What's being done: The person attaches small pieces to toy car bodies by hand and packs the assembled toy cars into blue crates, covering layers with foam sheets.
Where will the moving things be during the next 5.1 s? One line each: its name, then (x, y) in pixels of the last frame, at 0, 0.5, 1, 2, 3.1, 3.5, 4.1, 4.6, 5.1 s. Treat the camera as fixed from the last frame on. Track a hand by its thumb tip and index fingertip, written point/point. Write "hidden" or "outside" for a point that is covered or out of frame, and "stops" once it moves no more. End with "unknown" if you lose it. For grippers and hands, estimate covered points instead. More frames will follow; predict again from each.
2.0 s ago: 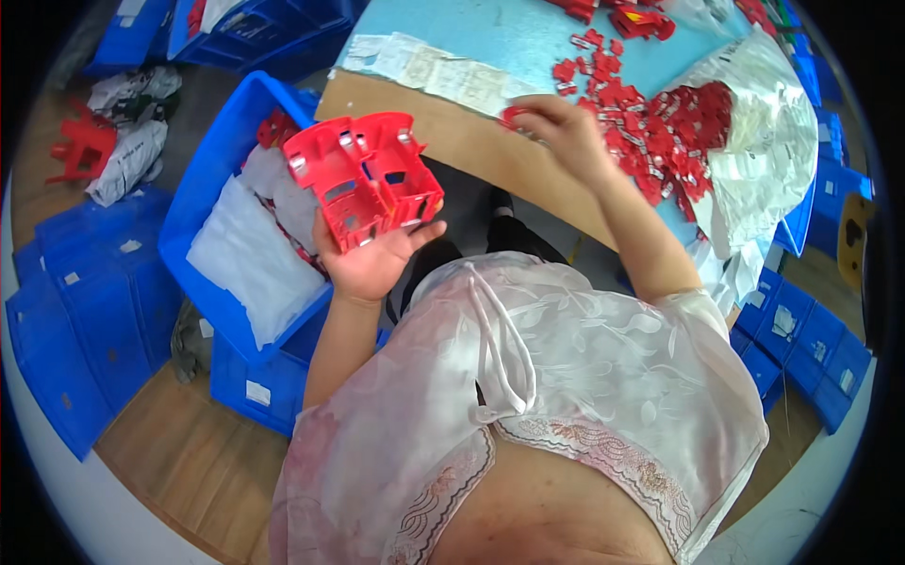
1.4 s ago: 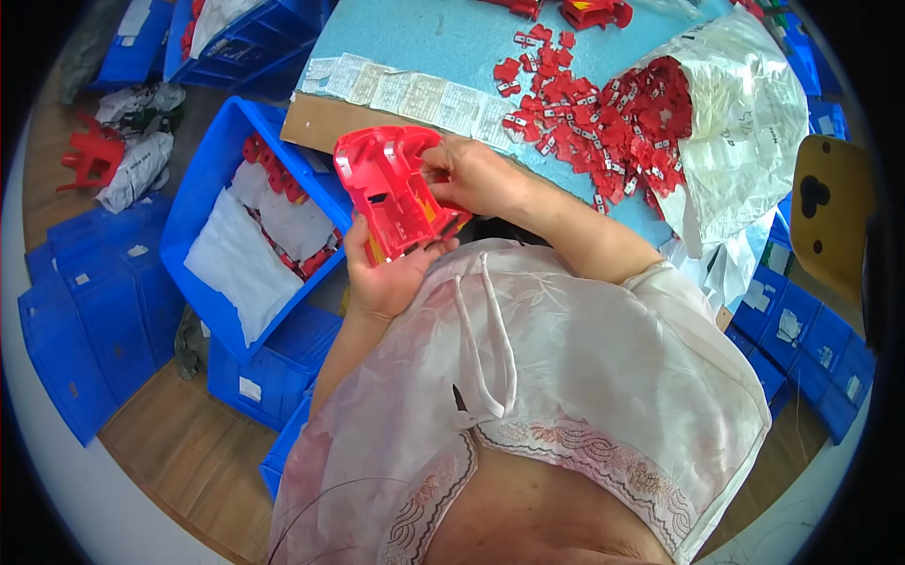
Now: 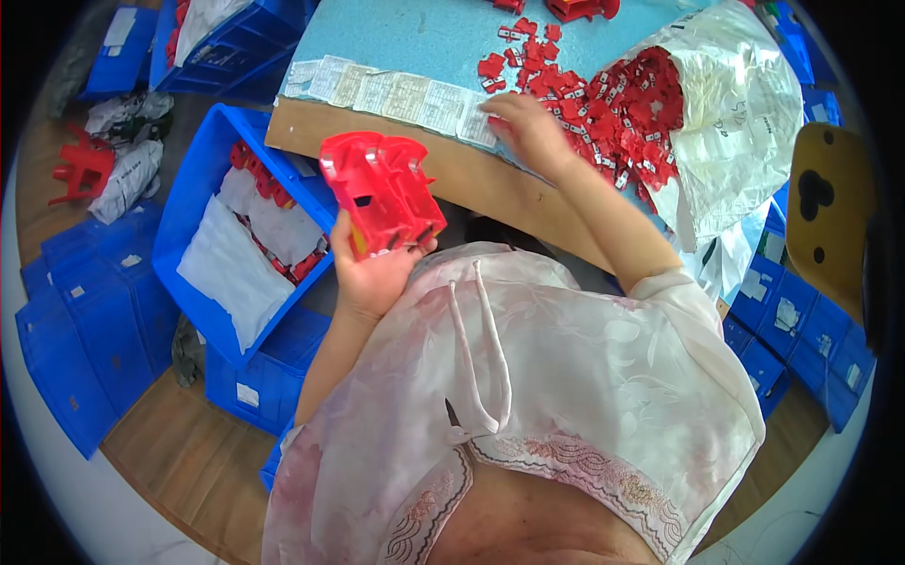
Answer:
pair of red toy car bodies: (382, 191) (361, 201) (355, 223) (300, 482) (415, 480) (411, 484) hidden hidden hidden
left hand: (336, 211)/(389, 181) (308, 237)/(369, 195) (306, 271)/(359, 221) (318, 500)/(310, 479) (432, 476)/(419, 484) (428, 479)/(421, 481) (270, 312)/(244, 309) (308, 193)/(289, 175) (302, 203)/(293, 183)
right hand: (496, 127)/(483, 108) (527, 100)/(515, 95) (483, 111)/(470, 96) (291, 461)/(244, 488) (319, 516)/(310, 517) (281, 438)/(272, 432) (367, 277)/(359, 264) (429, 263)/(431, 250) (490, 147)/(502, 139)

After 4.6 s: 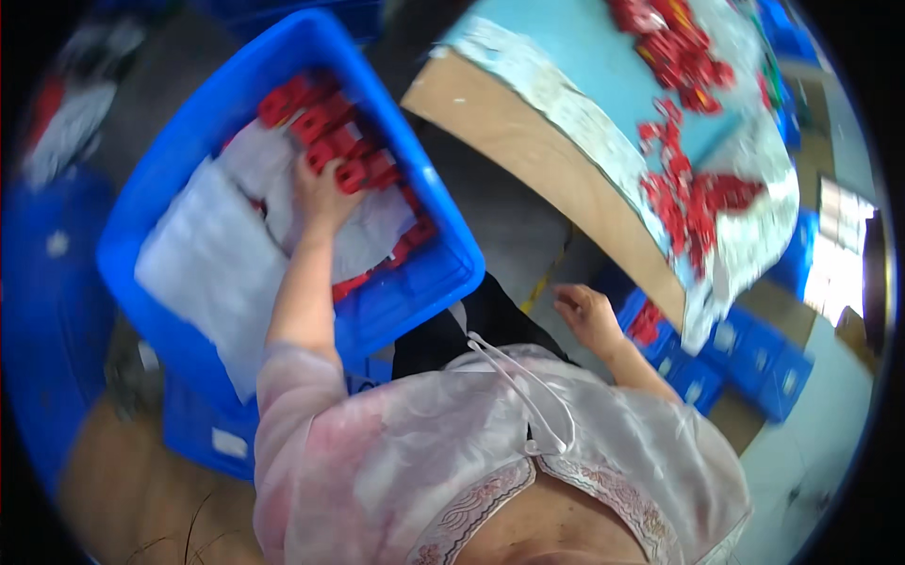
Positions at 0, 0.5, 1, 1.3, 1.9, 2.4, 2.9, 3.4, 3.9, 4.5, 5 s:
pair of red toy car bodies: (351, 158) (345, 166) (290, 205) (406, 150) (654, 170) (613, 201) (596, 188) (626, 183) (618, 178) (647, 235) (603, 335)
small red plastic piece: hidden hidden hidden (642, 139) (671, 179) hidden hidden hidden hidden hidden hidden
small red plastic piece: hidden hidden hidden hidden (685, 147) (685, 147) (685, 147) (624, 125) (727, 177) hidden hidden
left hand: (365, 187)/(343, 157) (356, 199)/(344, 169) (324, 231)/(279, 219) (394, 208)/(413, 153) (676, 206)/(670, 175) (642, 236)/(630, 199) (631, 207)/(616, 190) (617, 214)/(659, 194) (614, 207)/(630, 179) (655, 260)/(632, 222) (619, 360)/(588, 309)
right hand: (561, 300)/(560, 286) (636, 203)/(640, 198) (621, 144)/(622, 138) (644, 139)/(644, 127) (668, 190)/(678, 175) (617, 195)/(644, 132) (600, 185)/(626, 132) (620, 127)/(611, 113) (702, 164)/(703, 155) (662, 218)/(733, 185) (611, 342)/(670, 325)

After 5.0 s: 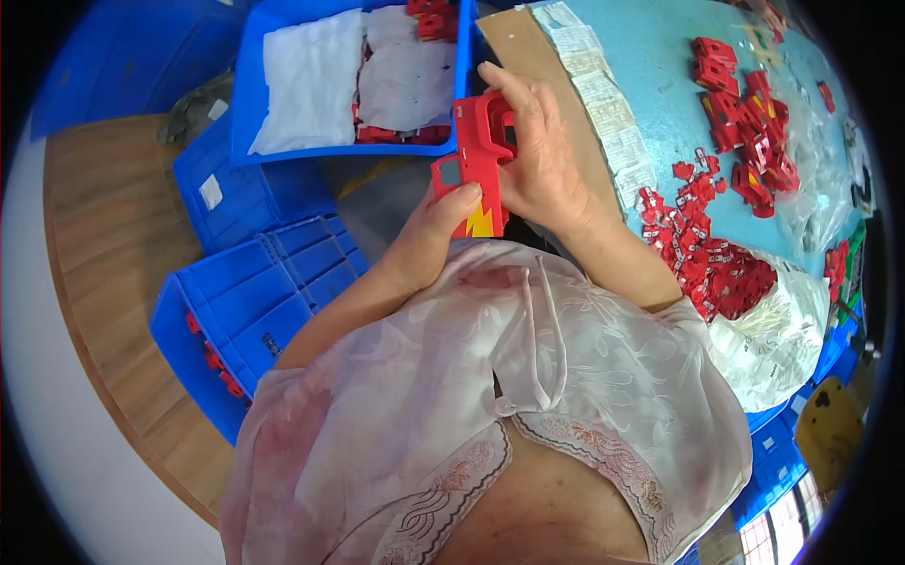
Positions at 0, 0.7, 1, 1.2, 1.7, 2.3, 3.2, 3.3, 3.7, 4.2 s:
pair of red toy car bodies: (475, 164) (192, 326) (178, 360) (184, 359) (191, 385) (248, 410) (267, 422) (272, 419) (305, 413) (307, 407)
left hand: (470, 181)/(487, 161) (195, 356)/(206, 312) (183, 388)/(179, 352) (191, 378)/(199, 352) (198, 396)/(197, 378) (256, 408)/(248, 416) (272, 422)/(268, 430) (279, 419)/(277, 428) (299, 419)/(301, 426) (322, 412)/(317, 413)
right hand: (469, 151)/(479, 70) (198, 317)/(136, 320) (202, 316)/(148, 314) (194, 321)/(155, 298) (197, 350)/(160, 347) (218, 334)/(206, 335) (233, 354)/(230, 356) stops

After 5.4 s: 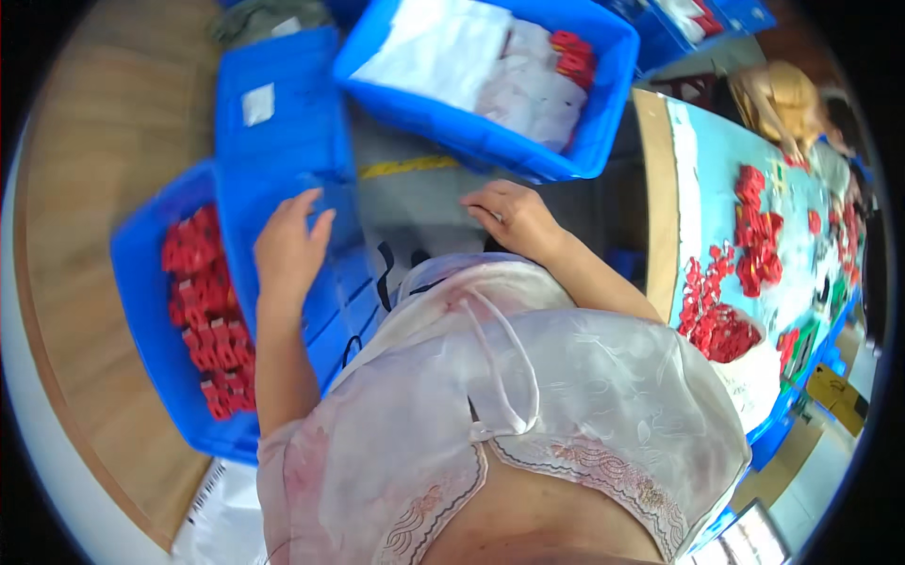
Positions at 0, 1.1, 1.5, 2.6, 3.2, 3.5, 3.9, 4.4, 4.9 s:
pair of red toy car bodies: (571, 56) (563, 61) (560, 60) (666, 72) (697, 152) (696, 169) (693, 192) (726, 166) (730, 159)
small red plastic piece: hidden hidden (711, 281) (697, 125) hidden hidden hidden hidden hidden
left hand: (327, 215)/(316, 196) (552, 77)/(559, 58) (547, 73)/(555, 57) (651, 39)/(667, 79) (695, 122)/(687, 152) (702, 147)/(694, 169) (702, 173)/(693, 196) (719, 134)/(729, 167) (718, 128)/(734, 168)
right hand: (474, 218)/(469, 209) (637, 247)/(641, 240) (709, 271)/(708, 283) (699, 131)/(701, 131) (699, 159)/(742, 162) (687, 175)/(727, 169) (679, 198)/(710, 190) (719, 276)/(718, 283) (717, 266)/(718, 271)

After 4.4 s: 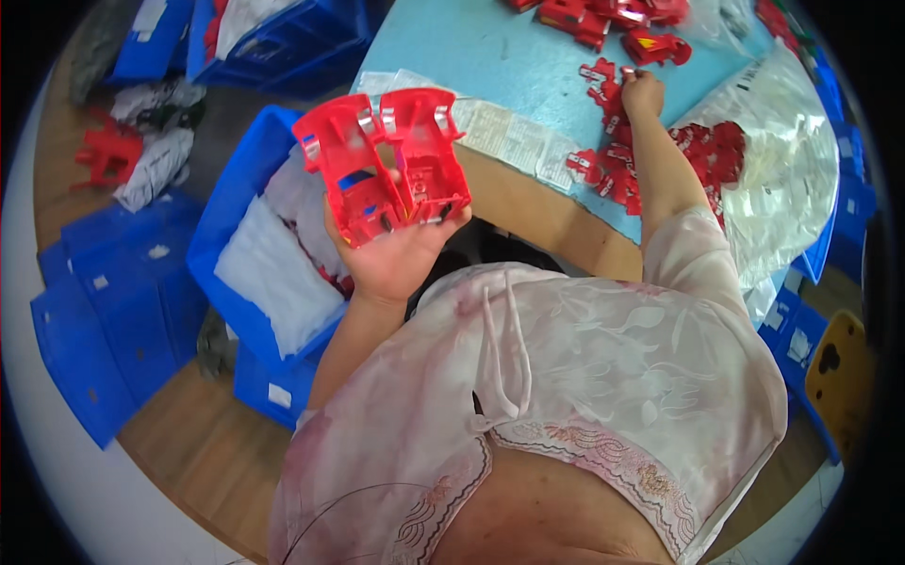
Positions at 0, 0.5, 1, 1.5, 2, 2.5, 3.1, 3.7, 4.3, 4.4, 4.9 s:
pair of red toy car bodies: (385, 162) (361, 182) (329, 205) (385, 192) (404, 225) (397, 268) (341, 337) (318, 529) (365, 525) (366, 521) (366, 502)
small red plastic piece: hidden hidden (610, 73) (384, 179) hidden hidden hidden hidden hidden hidden hidden
left hand: (324, 195)/(391, 147) (307, 222)/(374, 183) (286, 244)/(353, 189) (332, 212)/(391, 176) (383, 238)/(413, 201) (374, 277)/(408, 240) (314, 363)/(342, 317) (341, 542)/(320, 516) (366, 522)/(373, 521) (369, 514)/(372, 519) (372, 499)/(368, 504)
right hand: (624, 69)/(634, 71) (608, 71)/(617, 68) (607, 66)/(612, 62) (401, 185)/(394, 171) (397, 194)/(386, 137) (385, 256)/(350, 194) (338, 313)/(294, 260) (281, 478)/(268, 461) (384, 505)/(370, 505) stops

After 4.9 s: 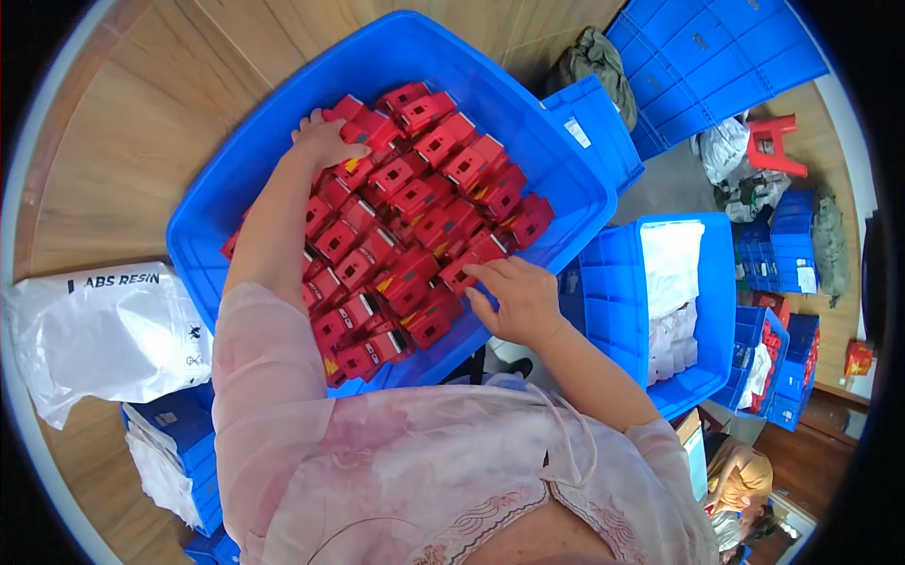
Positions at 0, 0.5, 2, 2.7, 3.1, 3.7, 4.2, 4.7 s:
pair of red toy car bodies: (356, 127) (395, 84) hidden hidden hidden hidden hidden hidden
white foam sheet: (673, 340) (673, 340) (655, 342) (687, 330) (657, 276) (674, 280) stops
blue plastic crate: (659, 311) (659, 311) (659, 311) (659, 311) (659, 311) (658, 306) (651, 311) (653, 288)
left hand: (369, 154)/(341, 120) (404, 98)/(385, 69) (640, 364)/(644, 349) (678, 327)/(671, 320) (661, 242)/(657, 234) (703, 226)/(724, 215) (713, 243)/(716, 235) (684, 183)/(683, 168)
right hand: (472, 290)/(472, 271) (474, 300)/(471, 275) (651, 358)/(660, 376) (663, 328)/(678, 319) (633, 273)/(645, 261) (639, 341)/(625, 350) (634, 366)/(627, 364) (654, 342)/(653, 353)

